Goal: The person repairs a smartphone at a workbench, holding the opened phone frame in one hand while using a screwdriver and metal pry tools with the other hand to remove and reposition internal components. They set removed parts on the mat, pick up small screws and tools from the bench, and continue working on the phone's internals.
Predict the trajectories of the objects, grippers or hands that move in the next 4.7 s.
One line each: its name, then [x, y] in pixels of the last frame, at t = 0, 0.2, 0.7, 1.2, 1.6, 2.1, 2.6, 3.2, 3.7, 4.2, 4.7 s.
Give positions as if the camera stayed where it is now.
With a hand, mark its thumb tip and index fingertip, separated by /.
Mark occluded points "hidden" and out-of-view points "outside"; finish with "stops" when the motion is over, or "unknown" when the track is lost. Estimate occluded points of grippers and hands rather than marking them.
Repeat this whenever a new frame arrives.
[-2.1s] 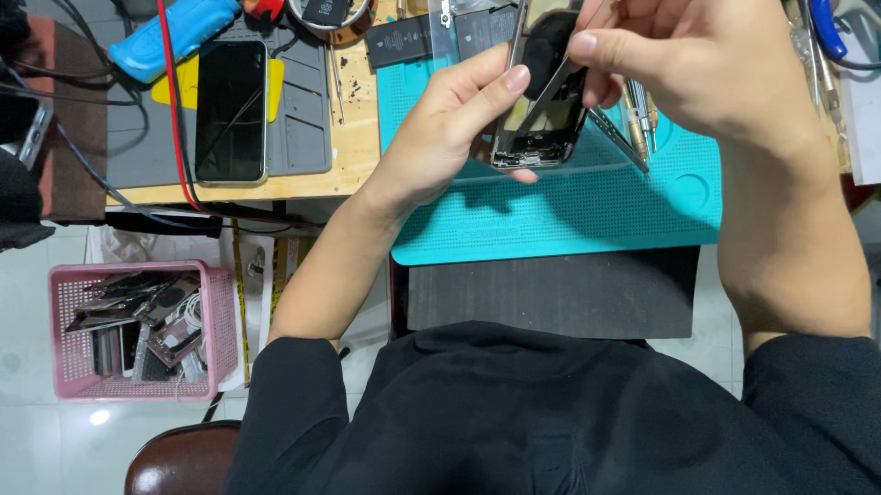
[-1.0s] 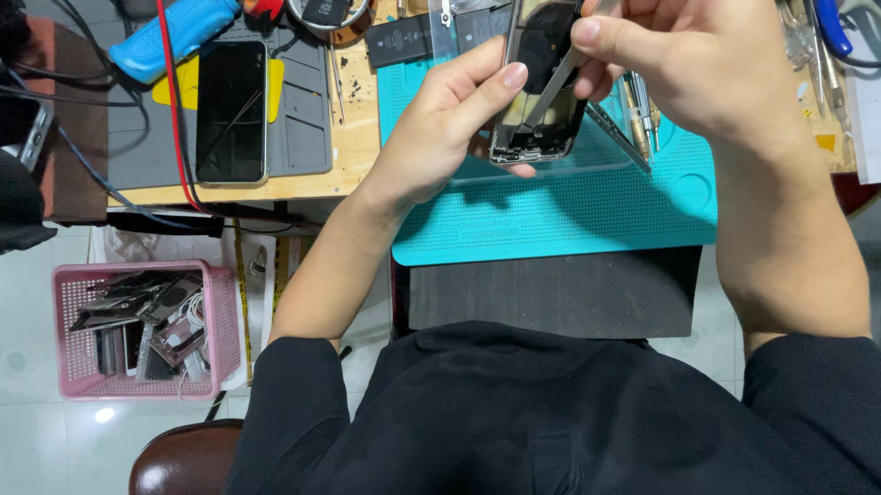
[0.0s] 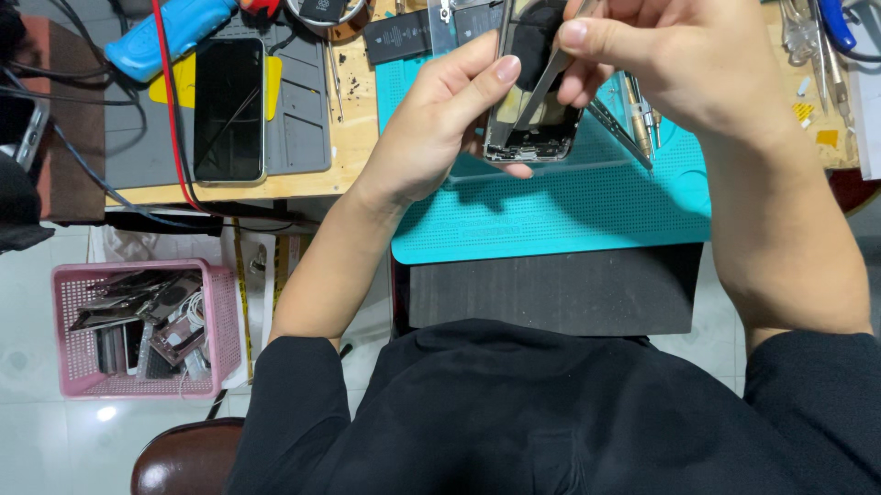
opened smartphone frame: [540, 65] [541, 64] [532, 62] [529, 53] [529, 46] [529, 41] [525, 35] outside outside outside outside
flat metal pry tool: [562, 58] [565, 54] [563, 55] [552, 86] [544, 109] [547, 107] [542, 99] [629, 45] outside [768, 40] [699, 85]
left hand: [509, 64]/[550, 58] [510, 62]/[551, 56] [501, 56]/[548, 45] [497, 55]/[534, 43] [496, 55]/[530, 44] [504, 54]/[537, 41] [500, 49]/[533, 34] [464, 37]/outside [490, 21]/[509, 3] [541, 6]/outside [562, 29]/[574, 8]
right hand: [577, 28]/[572, 31] [574, 21]/[575, 34] [587, 24]/[578, 33] [581, 88]/[577, 69] [532, 118]/[538, 106] [530, 118]/[539, 104] [529, 107]/[540, 100] outside/[598, 13] outside [700, 20]/[724, 22] [656, 41]/[682, 55]

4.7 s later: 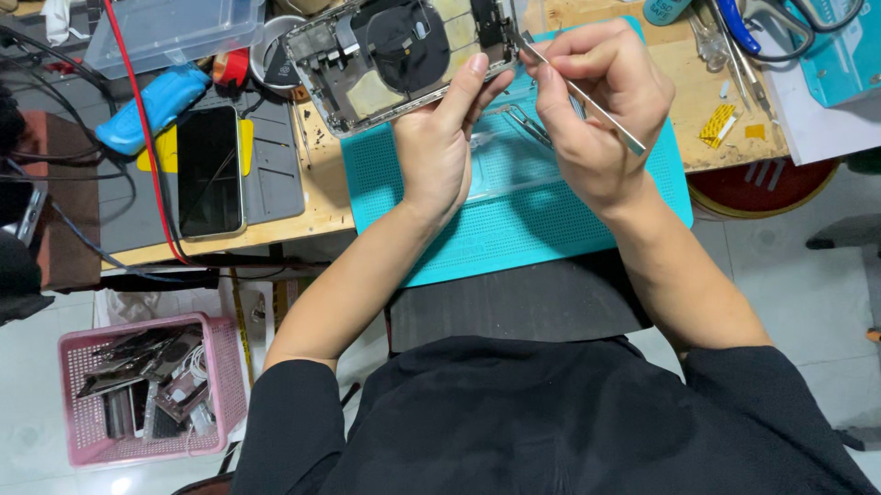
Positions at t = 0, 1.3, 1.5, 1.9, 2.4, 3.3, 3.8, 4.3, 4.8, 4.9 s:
opened smartphone frame: [405, 49] [392, 64] [387, 64] [384, 69] [384, 73] [379, 77] [387, 72] [415, 58] [387, 57] [384, 57]
flat metal pry tool: [584, 99] [569, 97] [576, 97] [573, 106] [569, 103] [569, 99] [569, 90] [572, 138] [436, 147] [427, 147]
left hand: [471, 66]/[479, 48] [459, 70]/[466, 58] [453, 73]/[470, 56] [455, 77]/[477, 62] [458, 82]/[475, 66] [453, 81]/[474, 65] [459, 81]/[474, 65] [465, 80]/[486, 67] [392, 82]/[393, 59] [386, 83]/[389, 63]
right hand: [541, 67]/[564, 77] [534, 75]/[552, 84] [541, 74]/[560, 79] [537, 85]/[560, 87] [537, 83]/[558, 87] [536, 75]/[558, 80] [535, 73]/[556, 76] [541, 69]/[517, 57] [451, 103]/[399, 85] [436, 103]/[396, 92]

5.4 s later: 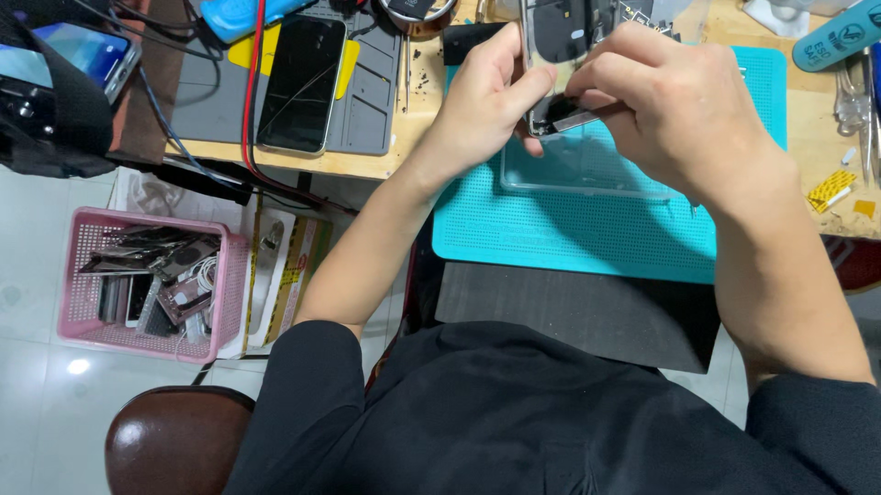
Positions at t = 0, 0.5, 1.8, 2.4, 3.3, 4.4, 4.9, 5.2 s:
opened smartphone frame: [562, 34] [564, 32] [595, 44] [581, 39] [552, 19] [547, 19] [637, 29] [661, 64]
flat metal pry tool: [585, 117] [594, 114] [601, 127] [603, 117] [798, 41] [695, 39] [780, 69] [815, 46]
left hand: [551, 67]/[563, 51] [557, 62]/[571, 41] [583, 79]/[595, 63] [569, 68]/[582, 46] [547, 38]/[559, 17] [545, 43]/[558, 25] [623, 78]/[633, 61] [638, 115]/[645, 100]
right hand: [600, 93]/[585, 87] [618, 92]/[594, 85] [591, 136]/[593, 107] [606, 135]/[602, 99] [753, 46]/[774, 63] [661, 48]/[663, 37] [726, 75]/[731, 65] [744, 56]/[746, 38]

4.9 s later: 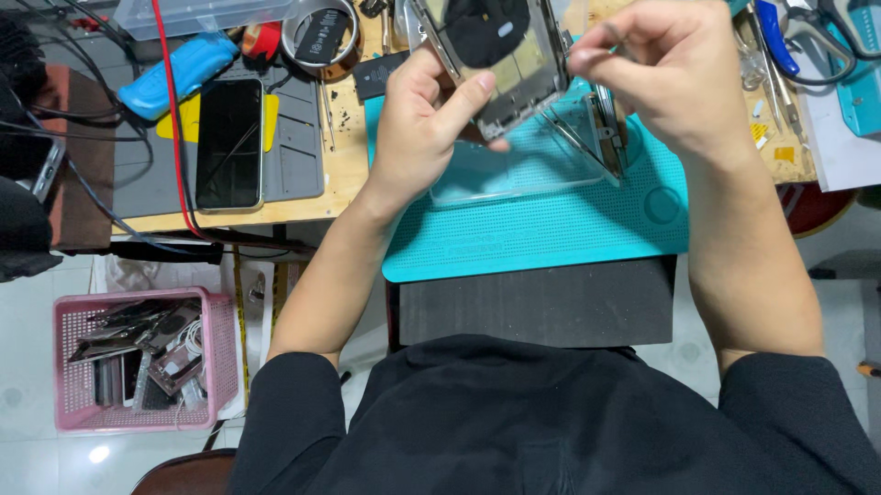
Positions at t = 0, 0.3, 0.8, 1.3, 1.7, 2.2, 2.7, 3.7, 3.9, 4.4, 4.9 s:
opened smartphone frame: [487, 33] [517, 60] [512, 111] [504, 148] [496, 169] [494, 181] [487, 192] [538, 81] [522, 56] [531, 43] [534, 49]
flat metal pry tool: [622, 44] [638, 18] [671, 20] [707, 22] [688, 41] [664, 50] [597, 43] [685, 15] [688, 34] [643, 64] [624, 90]
left hand: [487, 80]/[496, 62] [509, 111]/[516, 95] [490, 89]/[500, 52] [487, 115]/[509, 68] [486, 132]/[515, 89] [484, 140]/[515, 101] [481, 149]/[511, 120] [493, 71]/[505, 20] [479, 57]/[484, 11] [519, 79]/[519, 16] [532, 96]/[513, 14]
right hand: [578, 59]/[580, 48] [582, 40]/[578, 23] [597, 48]/[582, 48] [652, 31]/[644, 42] [608, 57]/[621, 62] [591, 58]/[603, 62] [572, 54]/[575, 51] [612, 4]/outside [617, 14]/outside [565, 49]/[582, 37] [554, 68]/[574, 63]

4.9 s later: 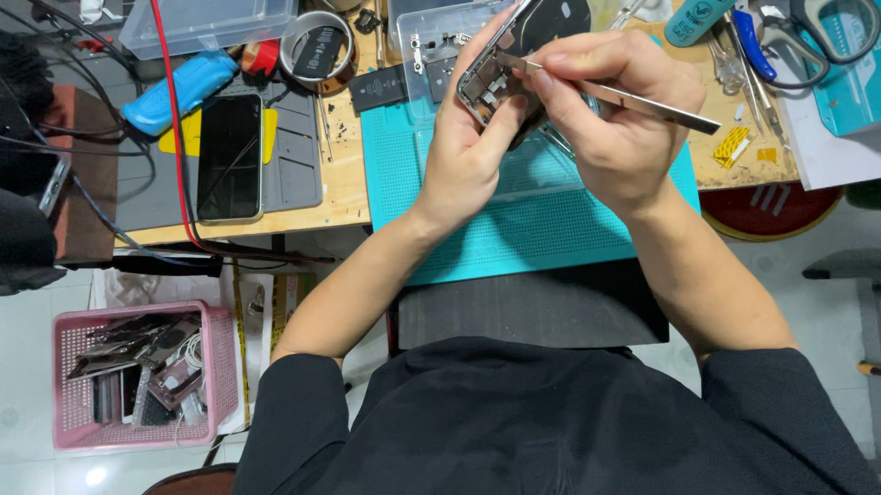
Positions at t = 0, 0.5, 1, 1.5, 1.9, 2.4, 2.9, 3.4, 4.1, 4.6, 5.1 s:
opened smartphone frame: [523, 58] [522, 55] [534, 67] [529, 62] [530, 65] [535, 67] [524, 60] [509, 74] [483, 100] [492, 106] [492, 115]
flat metal pry tool: [608, 94] [598, 111] [626, 50] [608, 82] [632, 66] [642, 45] [606, 94] [666, 43] [679, 28] [693, 61] [687, 64]
left hand: [523, 102]/[503, 26] [520, 103]/[498, 33] [530, 107]/[524, 39] [491, 69]/[517, 25] [501, 82]/[519, 34] [509, 86]/[525, 33] [494, 67]/[515, 23] [490, 86]/[471, 36] [501, 68]/[487, 23] [507, 87]/[482, 49] [507, 95]/[487, 63]
right hand: [543, 74]/[561, 69] [535, 83]/[554, 80] [562, 52]/[572, 53] [556, 67]/[568, 67] [552, 73]/[564, 70] [564, 66]/[570, 57] [551, 64]/[564, 63] [599, 18]/[599, 6] [599, 27]/[601, 14] [603, 40]/[610, 39] [593, 39]/[592, 39]

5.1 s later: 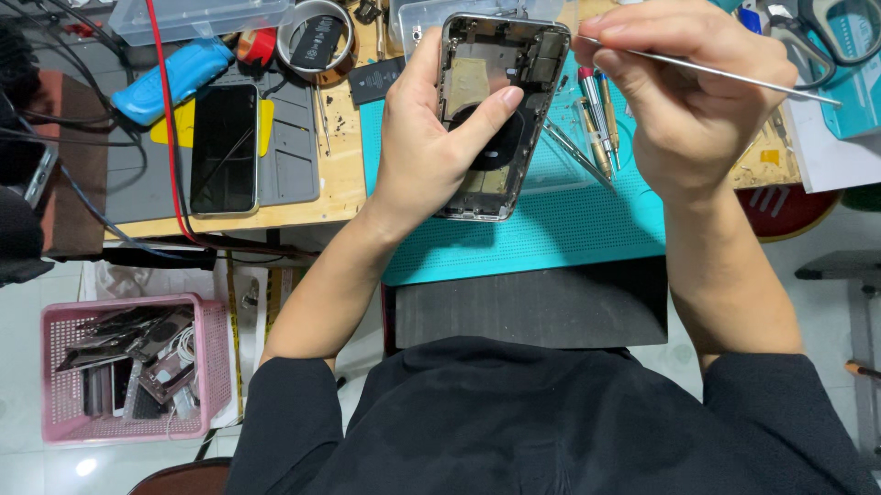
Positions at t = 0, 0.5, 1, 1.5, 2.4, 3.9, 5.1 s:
opened smartphone frame: [498, 115] [491, 123] [491, 128] [469, 114] [492, 115] [483, 118] [493, 130]
flat metal pry tool: [705, 69] [686, 79] [698, 42] [606, 82] [550, 159] stops
curved metal tweezers: [575, 151] [575, 151] [575, 151] [575, 151] [564, 131] [584, 77] [607, 85]
left hand: [514, 95]/[494, 61] [520, 107]/[487, 63] [524, 107]/[487, 72] [506, 84]/[479, 35] [523, 89]/[492, 56] [509, 92]/[464, 66] [514, 111]/[479, 69]
right hand: [605, 39]/[605, 39] [591, 54]/[593, 54] [613, 52]/[606, 46] [597, 121]/[597, 96] [567, 143]/[570, 113] [589, 76]/[599, 86] [606, 93]/[616, 85]

